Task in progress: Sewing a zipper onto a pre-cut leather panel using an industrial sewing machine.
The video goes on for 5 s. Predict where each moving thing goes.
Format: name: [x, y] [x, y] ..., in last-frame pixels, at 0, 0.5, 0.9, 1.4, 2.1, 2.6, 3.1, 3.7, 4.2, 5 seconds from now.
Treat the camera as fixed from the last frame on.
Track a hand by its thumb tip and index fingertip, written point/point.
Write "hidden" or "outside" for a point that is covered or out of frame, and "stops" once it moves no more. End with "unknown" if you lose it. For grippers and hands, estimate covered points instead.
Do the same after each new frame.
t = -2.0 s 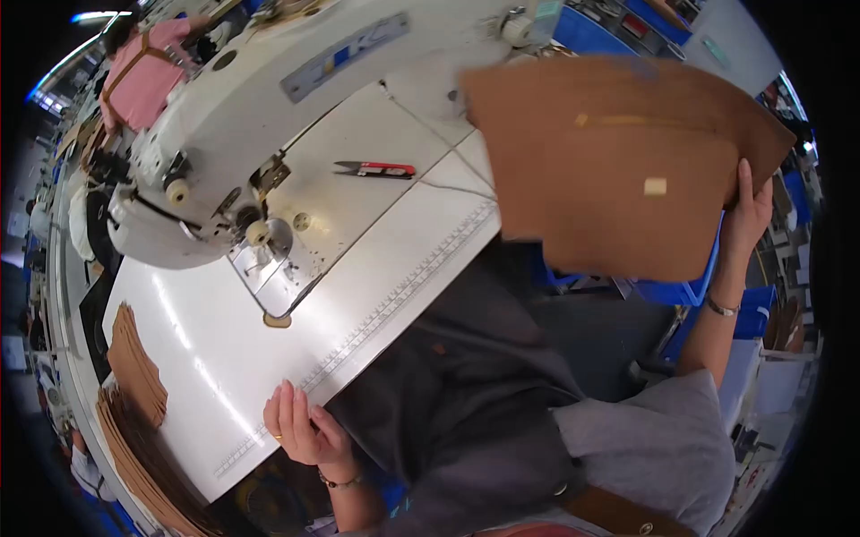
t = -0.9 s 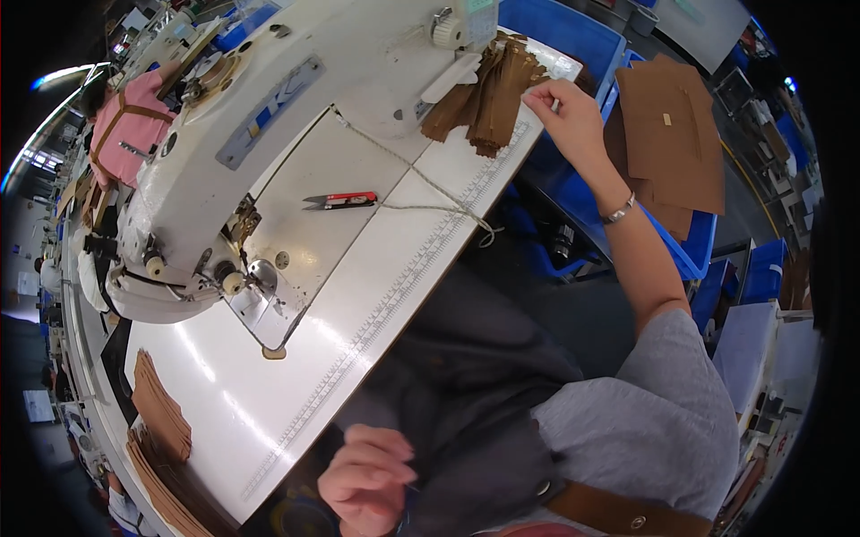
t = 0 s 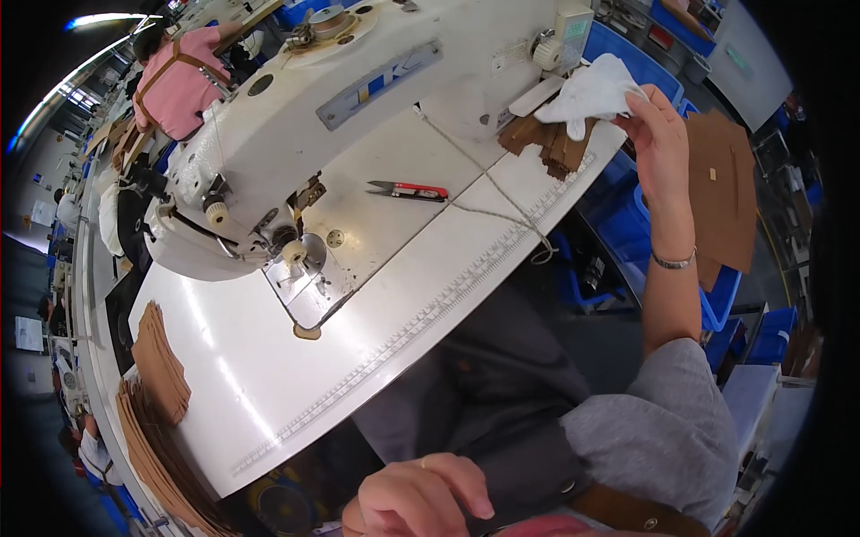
large white cloth: [591, 91] [407, 353] [376, 386] [359, 372] [352, 364] [352, 360] [332, 340] [335, 348] [337, 376] [329, 365]
left hand: outside/[422, 531] [423, 364]/[399, 331] [382, 355]/[407, 369] [377, 349]/[384, 351] [341, 341]/[323, 332] [351, 363]/[324, 357] [330, 364]/[322, 361] [318, 389]/[309, 389] [351, 394]/[313, 387] [310, 403]/[310, 413]
right hand: [630, 92]/[622, 97] [423, 353]/[429, 342] [392, 346]/[403, 333] [376, 342]/[380, 329] [378, 296]/[387, 294] [407, 343]/[370, 328] [397, 345]/[389, 340] [383, 353]/[349, 340] [375, 384]/[370, 367] [387, 361]/[343, 329]

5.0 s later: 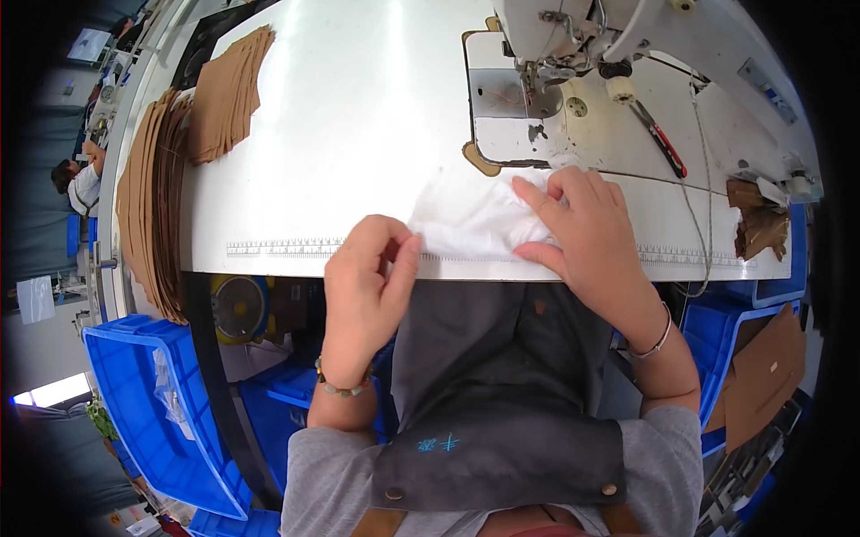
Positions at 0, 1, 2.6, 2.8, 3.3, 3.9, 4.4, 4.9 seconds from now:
large white cloth: [484, 215] [538, 197] [548, 234] stops
red and black thread snips: [658, 137] [678, 178] [542, 330] [545, 337] [544, 332] [542, 335] [541, 333] [534, 330]
left hand: [412, 235]/[403, 246] [500, 325]/[477, 295] [525, 317]/[529, 313] [520, 312]/[525, 308] [524, 323]/[524, 320] [517, 311]/[524, 308] [515, 315]/[523, 314] [508, 312]/[515, 307]
right hand: [523, 255]/[519, 190] [685, 183]/[682, 156] [548, 320]/[525, 335] [548, 323]/[526, 334] [550, 316]/[524, 329] [544, 321]/[516, 329] [543, 319]/[520, 333] [547, 324]/[528, 346]

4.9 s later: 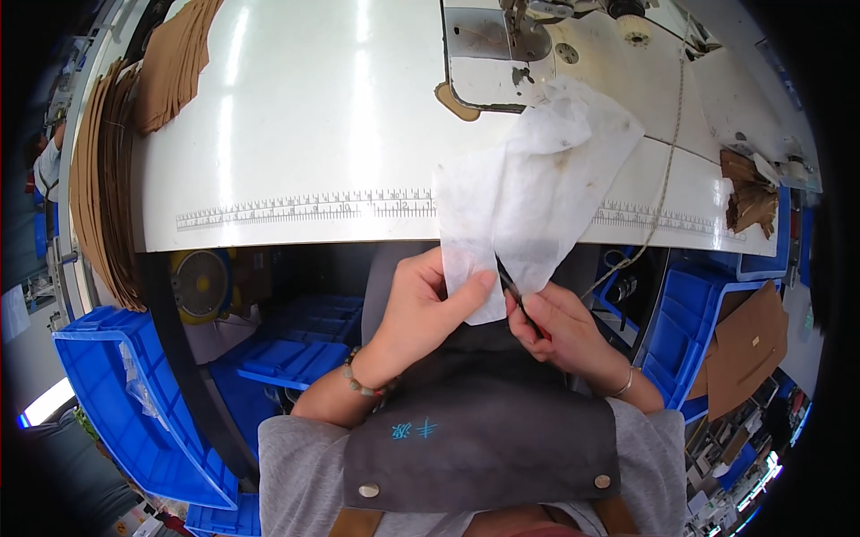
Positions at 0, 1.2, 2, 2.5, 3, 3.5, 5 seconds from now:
large white cloth: [531, 185] [546, 193] [562, 195] [551, 194] [529, 194] [523, 185] [526, 178]
red and black thread snips: [517, 295] [552, 296] [522, 287] [520, 288] [552, 260] [534, 257] [660, 170]
left hand: [489, 275]/[495, 270] [494, 272]/[506, 269] [507, 281]/[515, 292] [473, 245]/[472, 262] [433, 251]/[409, 228] [466, 286]/[471, 240] [475, 314]/[473, 217]
right hand: [532, 288]/[510, 312] [558, 306]/[548, 284] [526, 273]/[510, 295] [527, 273]/[502, 297] [537, 285]/[536, 251] [524, 269]/[527, 239] [643, 167]/[666, 136]

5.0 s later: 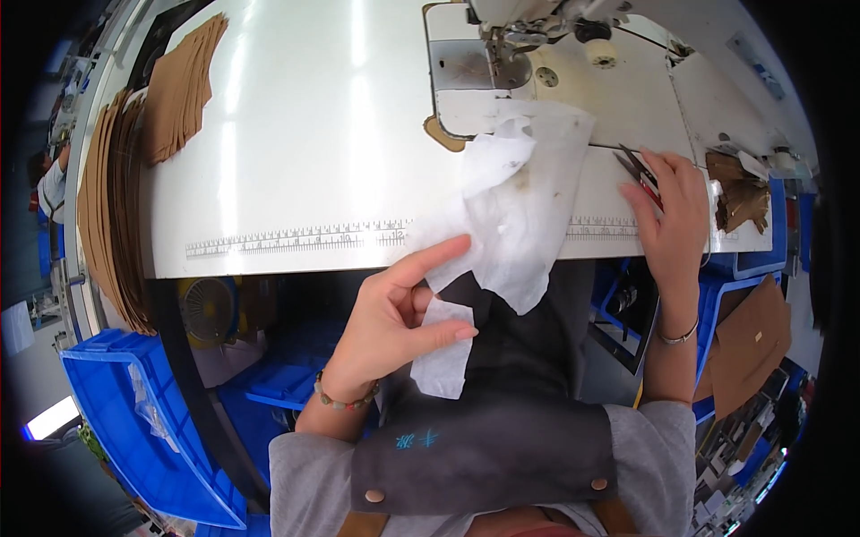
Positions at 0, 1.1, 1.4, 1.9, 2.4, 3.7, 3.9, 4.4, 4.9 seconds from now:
large white cloth: [513, 201] [764, 175] [761, 173] stops
small white cloth strip: [442, 349] [439, 324] [454, 312] [480, 263] [497, 200] [507, 221] [510, 226] stops
red and black thread snips: [645, 181] [662, 171] stops
left hand: [470, 333]/[465, 242] [469, 303]/[445, 220] [472, 287]/[456, 209] [497, 233]/[478, 170] [475, 186]/[449, 141] [507, 248]/[519, 214] [508, 253]/[516, 228] [511, 249]/[515, 236] [508, 252]/[514, 243]
right hand: [628, 181]/[648, 148] [758, 183]/[752, 167] [757, 175]/[754, 172] [720, 219]/[738, 210] [516, 216]/[514, 214] [538, 253]/[544, 242] [532, 262]/[537, 251] [528, 260]/[541, 251] [528, 262]/[534, 251]

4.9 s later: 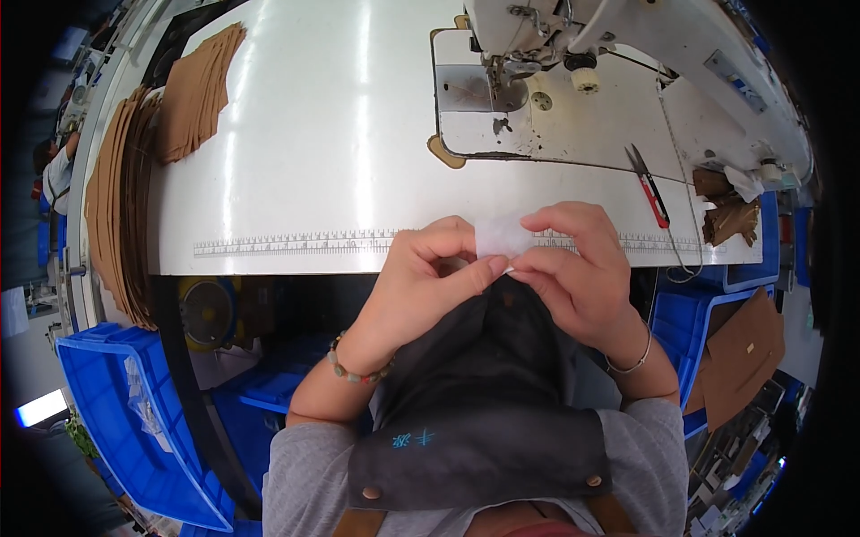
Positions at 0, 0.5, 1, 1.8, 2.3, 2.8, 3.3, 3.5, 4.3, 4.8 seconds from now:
small white cloth strip: [503, 239] [504, 243] [501, 244] [502, 247] [501, 247] [497, 252] [493, 258] [495, 261] stops
left hand: [501, 260]/[507, 253] [500, 258]/[507, 255] [498, 271]/[500, 260] [494, 274]/[504, 264] [488, 270]/[499, 260] [496, 274]/[499, 266] [487, 272]/[491, 272] [478, 276]/[489, 276] [488, 274]/[501, 267] [488, 280]/[500, 280]
right hand: [520, 270]/[525, 259] [521, 272]/[531, 262] [515, 268]/[526, 260] [516, 280]/[515, 267] [507, 276]/[523, 260] [508, 276]/[519, 263] [502, 279]/[513, 269] [503, 287]/[503, 281] [503, 279]/[519, 266] [504, 286]/[506, 277]

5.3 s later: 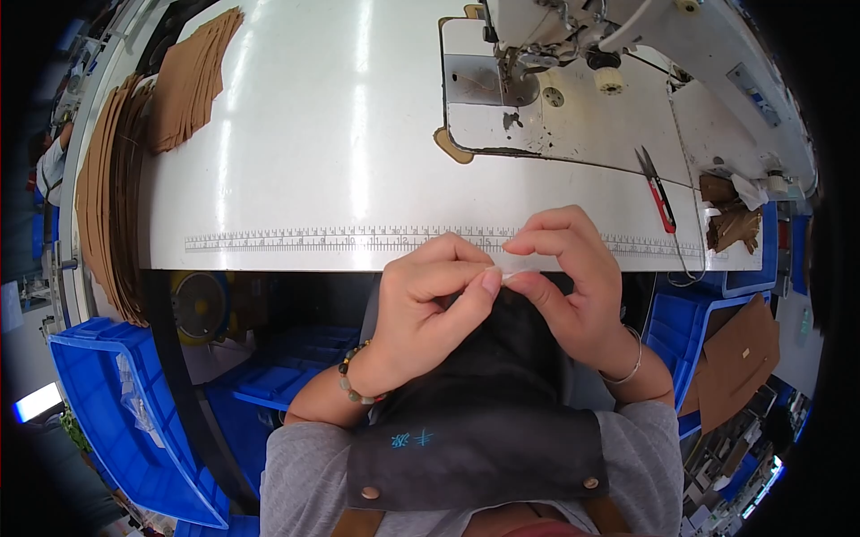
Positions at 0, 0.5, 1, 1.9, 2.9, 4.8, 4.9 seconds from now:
small white cloth strip: [511, 266] [510, 272] [529, 282] [542, 100] [581, 73] [586, 55] [586, 54]
red and black thread snips: [657, 192] [657, 192] [657, 192] [653, 177] [560, 21] hidden hidden
left hand: [494, 280]/[499, 281] [510, 296]/[509, 273] [521, 301]/[516, 286] [543, 103]/[552, 114] [574, 73]/[587, 78] [579, 59]/[598, 59] [578, 60]/[598, 60]
right hand: [512, 271]/[526, 260] [523, 269]/[525, 265] [530, 284]/[549, 272] [654, 188]/[663, 171] [624, 78]/[586, 33] [593, 72]/[577, 49] [591, 71]/[576, 49]

